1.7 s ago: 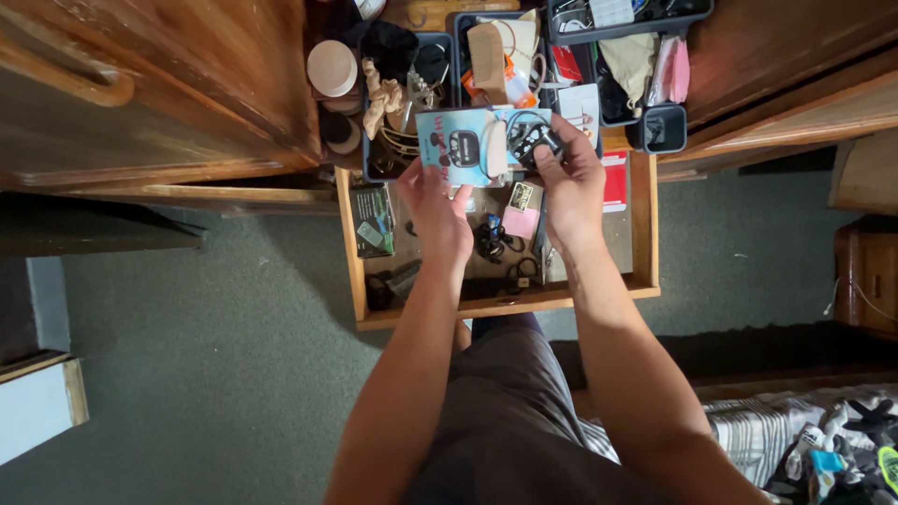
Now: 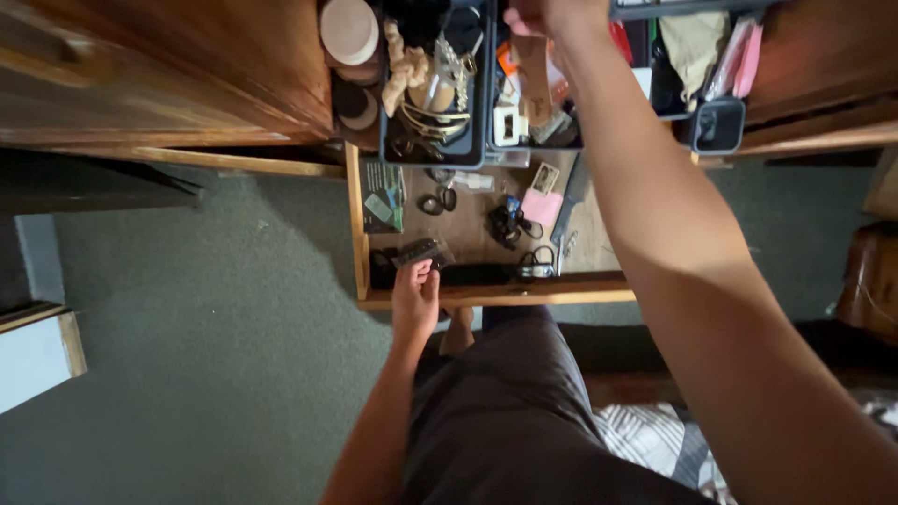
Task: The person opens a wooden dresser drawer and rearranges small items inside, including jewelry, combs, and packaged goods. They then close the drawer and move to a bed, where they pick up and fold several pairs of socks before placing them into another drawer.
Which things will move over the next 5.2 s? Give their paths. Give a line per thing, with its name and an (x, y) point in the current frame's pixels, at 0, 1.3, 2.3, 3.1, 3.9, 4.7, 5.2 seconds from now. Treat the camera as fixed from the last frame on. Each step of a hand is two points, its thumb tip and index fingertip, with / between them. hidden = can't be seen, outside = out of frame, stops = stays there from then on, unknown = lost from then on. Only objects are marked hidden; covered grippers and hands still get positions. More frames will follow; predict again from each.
light wooden drawer with small items: (491, 231) (518, 186) (521, 185) (550, 177) stops
small clear plastic case: (421, 255) (416, 206) hidden hidden hidden hidden hidden
left hand: (437, 270)/(430, 260) (426, 246)/(434, 241) (487, 276)/(494, 246) (844, 356)/(873, 336) outside outside outside

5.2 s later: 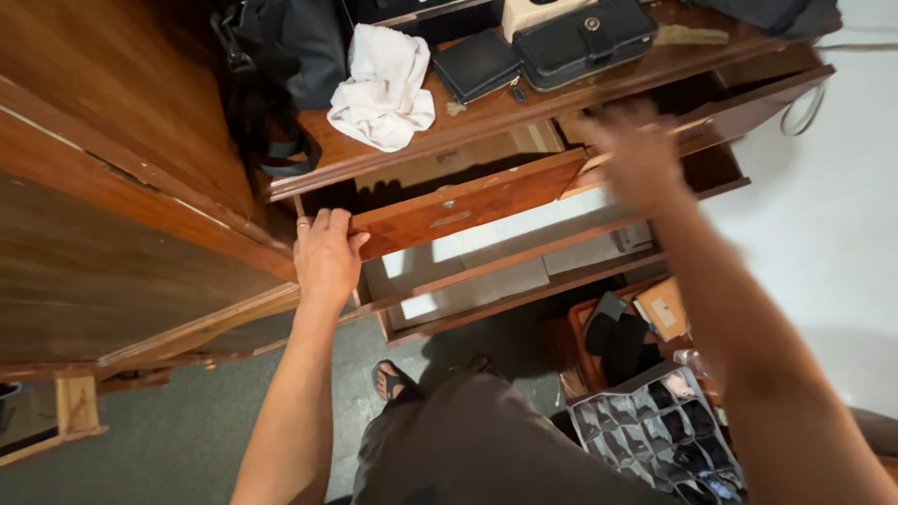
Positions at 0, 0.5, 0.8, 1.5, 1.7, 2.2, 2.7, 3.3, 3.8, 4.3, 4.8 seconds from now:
reddish-brown wooden drawer: (449, 185) (447, 211) (448, 220) (449, 229) stops
left hand: (365, 235)/(347, 222) (386, 294)/(368, 288) (401, 321)/(388, 313) (471, 429)/(473, 431) (444, 477)/(423, 470) outside outside outside outside outside outside
right hand: (586, 178)/(588, 127) (563, 235)/(570, 217) (569, 259)/(576, 243) (549, 473)/(548, 481) outside outside outside outside outside outside outside

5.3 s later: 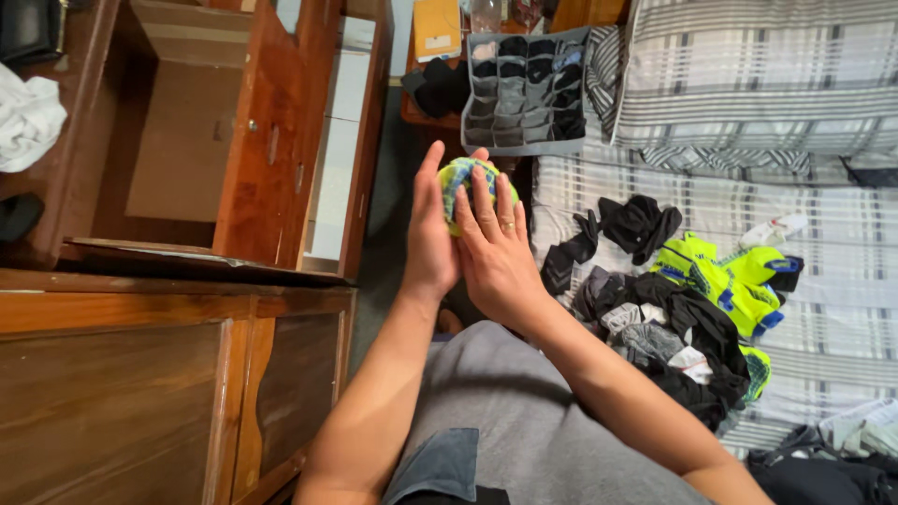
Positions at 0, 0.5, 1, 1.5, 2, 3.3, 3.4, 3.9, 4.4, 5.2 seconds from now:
neon yellow grip sock: (474, 192) (424, 227) (244, 136) (201, 86) (202, 72) hidden hidden (191, 80) (191, 80) hidden
neon yellow grip sock: hidden hidden hidden hidden hidden (713, 266) (721, 259) (650, 206) (365, 135) (227, 85)
left hand: (436, 182)/(442, 150) (379, 183)/(388, 154) (196, 130)/(202, 132) (184, 94)/(173, 99) (220, 88)/(167, 58) (597, 261)/(592, 259) (601, 263)/(596, 262) (623, 181)/(613, 159) (338, 128)/(309, 87) (197, 105)/(190, 98)
right hand: (469, 244)/(460, 192) (460, 243)/(456, 229) (292, 133)/(285, 117) (205, 76)/(215, 53) (191, 25)/(196, 24) (711, 293)/(727, 288) (726, 282)/(736, 281) (685, 227)/(661, 204) (401, 147)/(406, 150) (241, 77)/(235, 74)

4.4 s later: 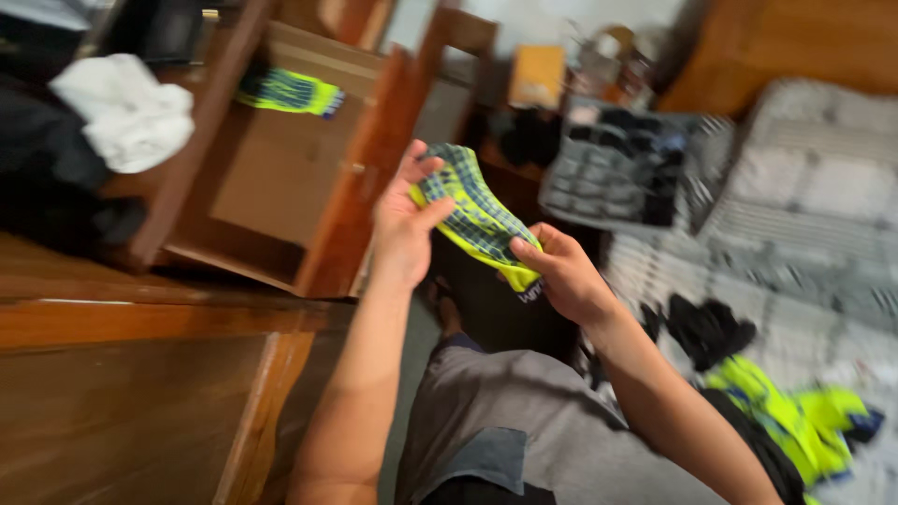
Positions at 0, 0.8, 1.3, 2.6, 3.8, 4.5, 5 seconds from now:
neon yellow grip sock: (477, 217) (324, 103) (291, 91) (291, 91) (291, 91) hidden hidden
neon yellow grip sock: hidden hidden hidden (768, 385) (376, 136) (314, 103) (292, 91)
left hand: (451, 206)/(432, 158) (291, 115)/(285, 105) (315, 77)/(305, 64) (663, 349)/(662, 337) (331, 146)/(328, 129) (299, 109)/(294, 106) (321, 74)/(306, 56)
right hand: (514, 241)/(514, 241) (342, 100)/(337, 95) (431, 60)/(423, 56) (742, 394)/(744, 385) (423, 154)/(418, 143) (314, 109)/(315, 103) (437, 66)/(427, 62)

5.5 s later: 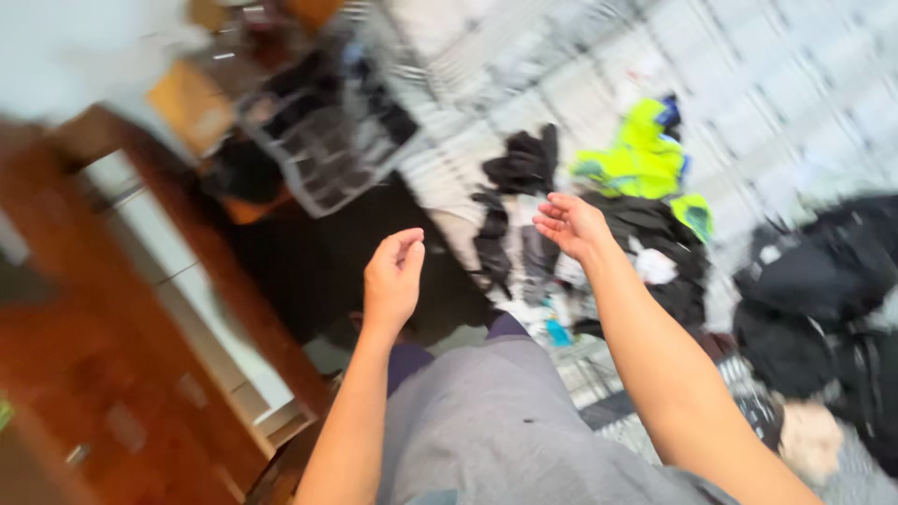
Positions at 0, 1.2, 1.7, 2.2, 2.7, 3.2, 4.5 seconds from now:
neon yellow grip sock: hidden (480, 220) (119, 417) outside (25, 382) outside outside
neon yellow grip sock: hidden (645, 177) hidden hidden hidden hidden (597, 145)
left hand: (416, 245)/(415, 232) (446, 200)/(434, 187) (48, 474)/(35, 473) (5, 436)/(4, 429) (39, 395)/(40, 400) outside (500, 230)/(496, 224)
right hand: (555, 194)/(550, 194) (495, 220)/(476, 194) (202, 364)/(178, 349) outside (20, 390)/outside (24, 289)/(16, 288) (600, 155)/(600, 145)

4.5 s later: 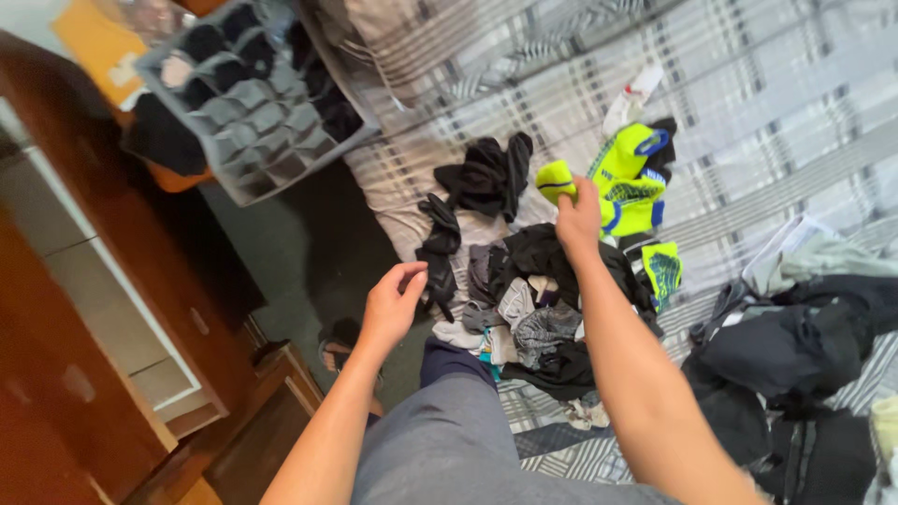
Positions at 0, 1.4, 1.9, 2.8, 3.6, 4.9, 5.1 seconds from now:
neon yellow grip sock: (561, 185) outside outside outside stops
neon yellow grip sock: (629, 208) hidden hidden hidden (619, 207) outside outside
left hand: (423, 276)/(423, 264) outside outside outside (453, 285)/(449, 272) outside outside
right hand: (564, 195)/(567, 183) outside outside (154, 249)/(165, 240) (594, 241)/(592, 213) outside outside

